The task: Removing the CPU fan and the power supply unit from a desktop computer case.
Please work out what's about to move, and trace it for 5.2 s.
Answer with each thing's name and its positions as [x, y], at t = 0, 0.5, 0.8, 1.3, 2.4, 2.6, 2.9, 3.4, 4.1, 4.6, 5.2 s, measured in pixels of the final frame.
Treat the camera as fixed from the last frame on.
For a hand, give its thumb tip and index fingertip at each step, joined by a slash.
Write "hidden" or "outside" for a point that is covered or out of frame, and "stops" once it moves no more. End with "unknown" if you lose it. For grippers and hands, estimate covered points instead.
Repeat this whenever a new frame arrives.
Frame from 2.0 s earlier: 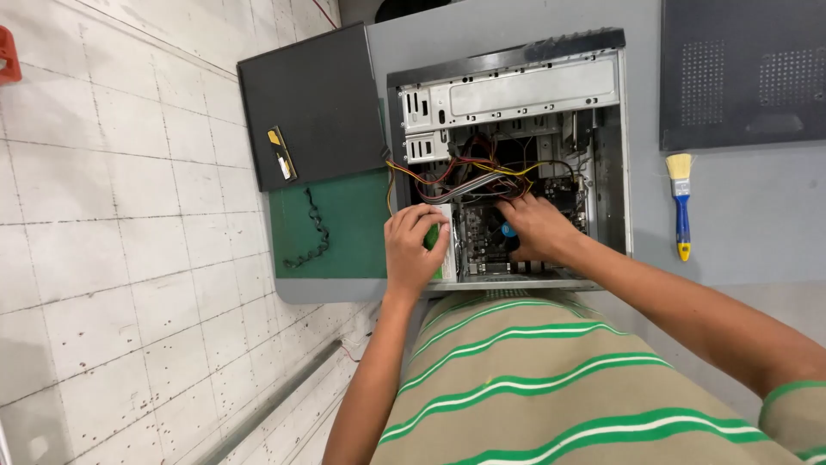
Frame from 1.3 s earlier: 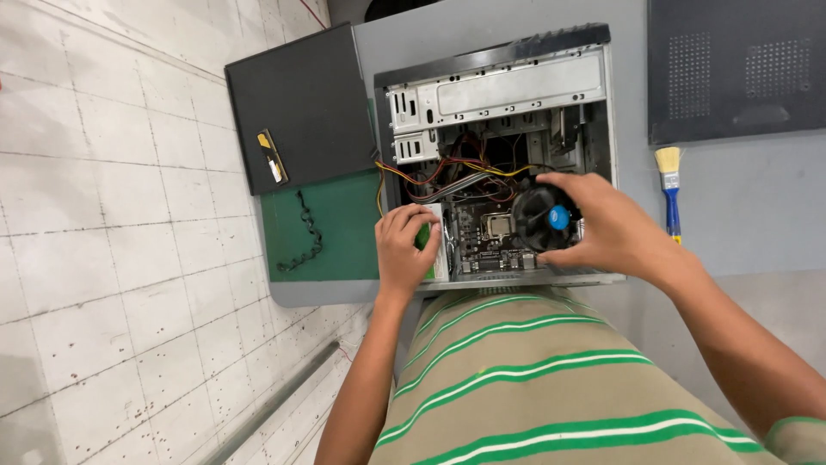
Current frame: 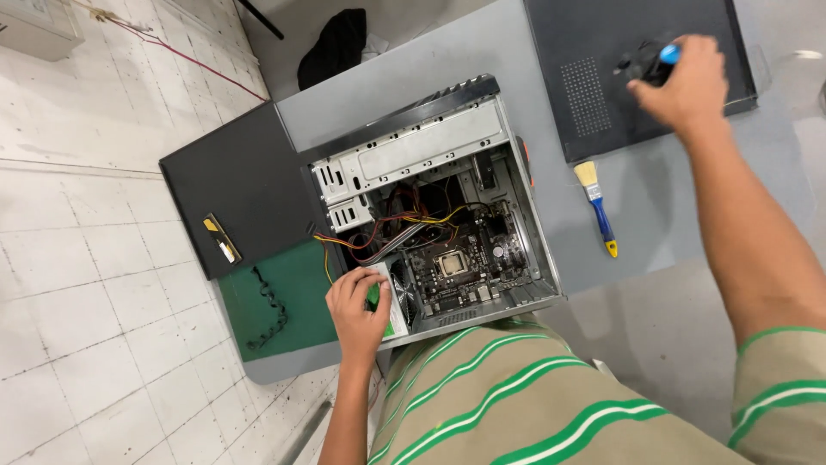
black CPU cooler fan with blue centre label: [656, 66] [619, 92] [615, 93] [615, 93] [615, 93] [615, 93] [615, 93] [615, 93] [615, 93] [615, 93] hidden
long screwdriver with orange and black handle: [525, 160] [525, 160] [525, 160] [525, 160] [525, 160] [523, 168] [540, 175] [547, 291] [351, 454] [419, 441] [408, 445]
left hand: [385, 283]/[387, 282] [383, 281]/[386, 280] [380, 282]/[382, 280] [371, 290]/[372, 286] [374, 290]/[355, 276] [375, 292]/[355, 276] [344, 293]/[334, 280] [305, 316]/[318, 293] [331, 384]/[336, 385] [421, 397]/[403, 357] [403, 345]/[408, 340]
right hand: [632, 85]/[678, 45] [596, 117]/[633, 79] [586, 133]/[617, 105] [564, 260]/[567, 259] [557, 195]/[560, 191] [525, 183]/[534, 170] [539, 175]/[544, 171] [621, 248]/[605, 216] [503, 387]/[498, 361] [470, 400]/[475, 405] [449, 426]/[459, 464]

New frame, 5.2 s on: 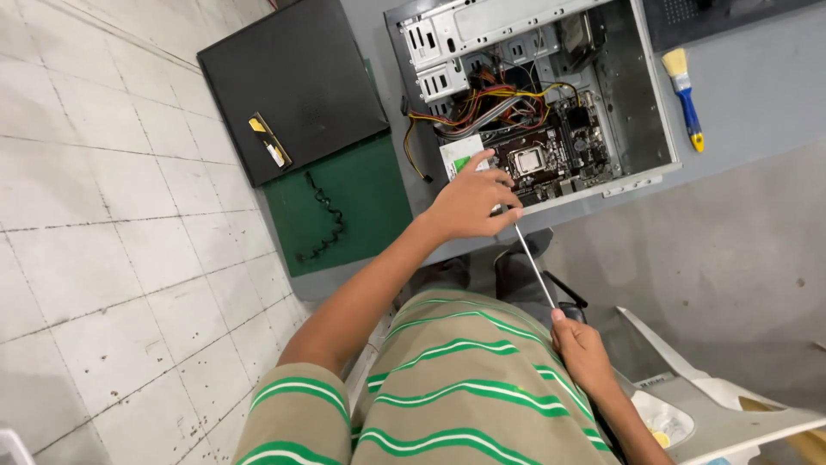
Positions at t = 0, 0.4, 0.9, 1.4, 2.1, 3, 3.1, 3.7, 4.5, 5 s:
left hand: [522, 212]/[517, 217] [501, 235]/[520, 212] [504, 234]/[519, 210] [518, 233]/[533, 217] [509, 237]/[526, 238] [505, 226]/[515, 222] [504, 225]/[514, 223] [501, 227]/[508, 225] [500, 225]/[513, 223] [508, 225]/[504, 225]
right hand: [556, 311]/[571, 348] [543, 311]/[558, 349] [538, 307]/[552, 343] [559, 337]/[546, 320] [567, 363]/[546, 372] [575, 354]/[564, 335] [563, 354]/[550, 348] [560, 356]/[553, 346] [550, 354]/[558, 335] [545, 349]/[558, 337]

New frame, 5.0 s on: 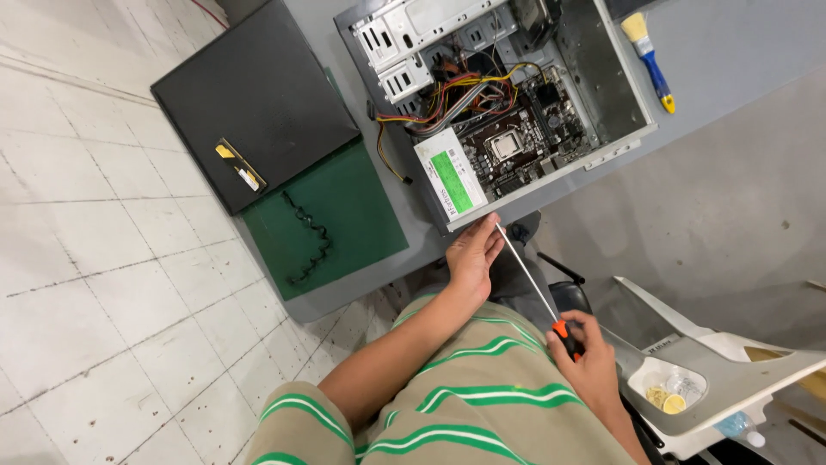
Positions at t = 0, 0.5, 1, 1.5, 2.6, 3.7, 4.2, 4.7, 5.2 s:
long screwdriver with orange and black handle: [542, 298] [539, 296] [545, 308] [561, 316] [515, 311] [507, 313] [517, 309] stops
left hand: [495, 217]/[491, 217] [489, 217]/[496, 215] [491, 219]/[493, 224] [449, 249]/[449, 254] [471, 147]/[453, 116] [469, 148]/[451, 127] [390, 218]/[401, 232] [460, 245]/[478, 243] [461, 244]/[477, 241]
right hand: [551, 336]/[562, 322] [549, 338]/[560, 330] [564, 344]/[557, 347] [574, 352]/[565, 372] [538, 337]/[536, 356] [528, 346]/[532, 364] [551, 345]/[537, 339] [538, 351]/[529, 345] [537, 350]/[524, 352]

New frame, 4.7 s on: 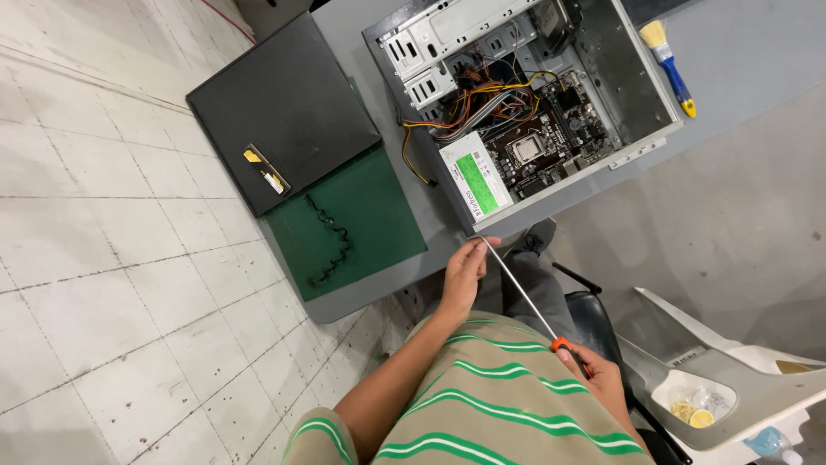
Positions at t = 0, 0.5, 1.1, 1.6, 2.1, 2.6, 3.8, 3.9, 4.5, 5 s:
left hand: [481, 243]/[499, 242] [482, 242]/[498, 240] [476, 242]/[484, 235] [479, 239]/[489, 232] [479, 237]/[490, 232] [477, 238]/[477, 239] stops
right hand: [561, 351]/[551, 346] [559, 349]/[546, 352] [556, 351]/[571, 343] [552, 346]/[574, 342] [544, 347]/[559, 333] [543, 342]/[558, 341] [550, 340]/[549, 329] [556, 340]/[552, 329] [546, 338]/[547, 334] [544, 340]/[543, 334]

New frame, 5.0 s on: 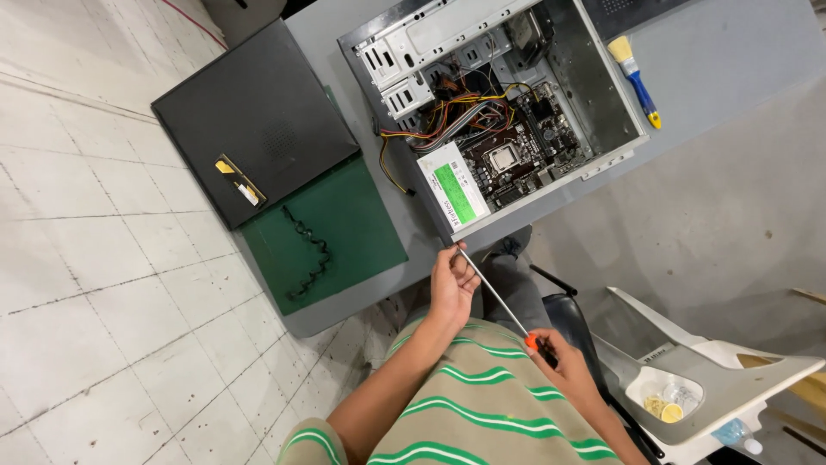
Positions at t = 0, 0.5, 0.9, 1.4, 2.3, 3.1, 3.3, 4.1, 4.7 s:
long screwdriver with orange and black handle: [512, 314] [563, 335] [530, 297] [531, 294] [527, 293] [526, 292] [516, 288] [528, 290] [523, 286]
left hand: [454, 248]/[465, 247] [423, 246]/[421, 265] [456, 151]/[470, 153] [481, 159]/[475, 150] [477, 159]/[474, 152] [476, 160]/[471, 162] [476, 160]/[471, 163] [482, 160]/[479, 159] [464, 276]/[454, 275]
right hand: [527, 348]/[527, 342] [585, 371]/[583, 349] [542, 321]/[536, 319] [539, 313]/[533, 308] [535, 311]/[529, 308] [538, 303]/[529, 324] [526, 310]/[524, 321] [536, 323]/[548, 315] [529, 313]/[539, 295]

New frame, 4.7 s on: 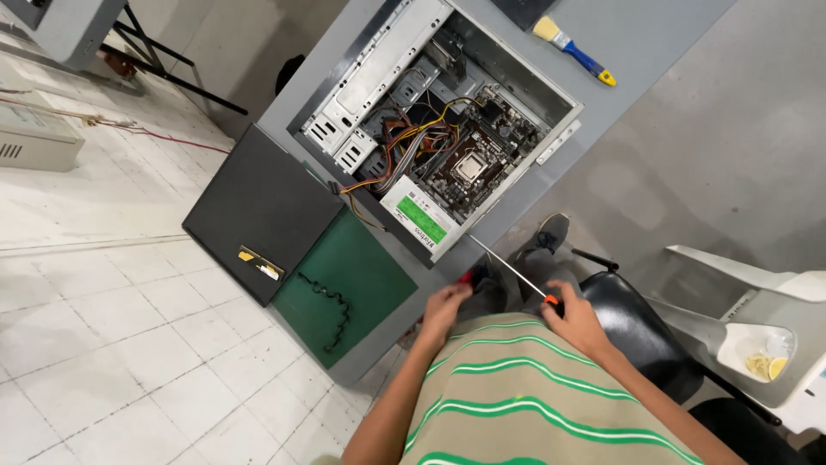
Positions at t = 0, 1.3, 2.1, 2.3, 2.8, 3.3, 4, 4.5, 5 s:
left hand: [469, 288]/[464, 289] [468, 236]/[469, 244] [469, 231]/[463, 248] [470, 233]/[464, 248] [469, 235]/[463, 251] [473, 234]/[465, 251] [470, 234]/[463, 249] [473, 236]/[471, 245] [465, 232]/[464, 249]
right hand: [541, 307]/[548, 286] [550, 303]/[543, 293] [547, 300]/[552, 302] [550, 309]/[556, 297] [556, 308]/[562, 296] [555, 307]/[566, 290] [561, 298]/[556, 297] [545, 307]/[555, 317] [549, 314]/[557, 299]

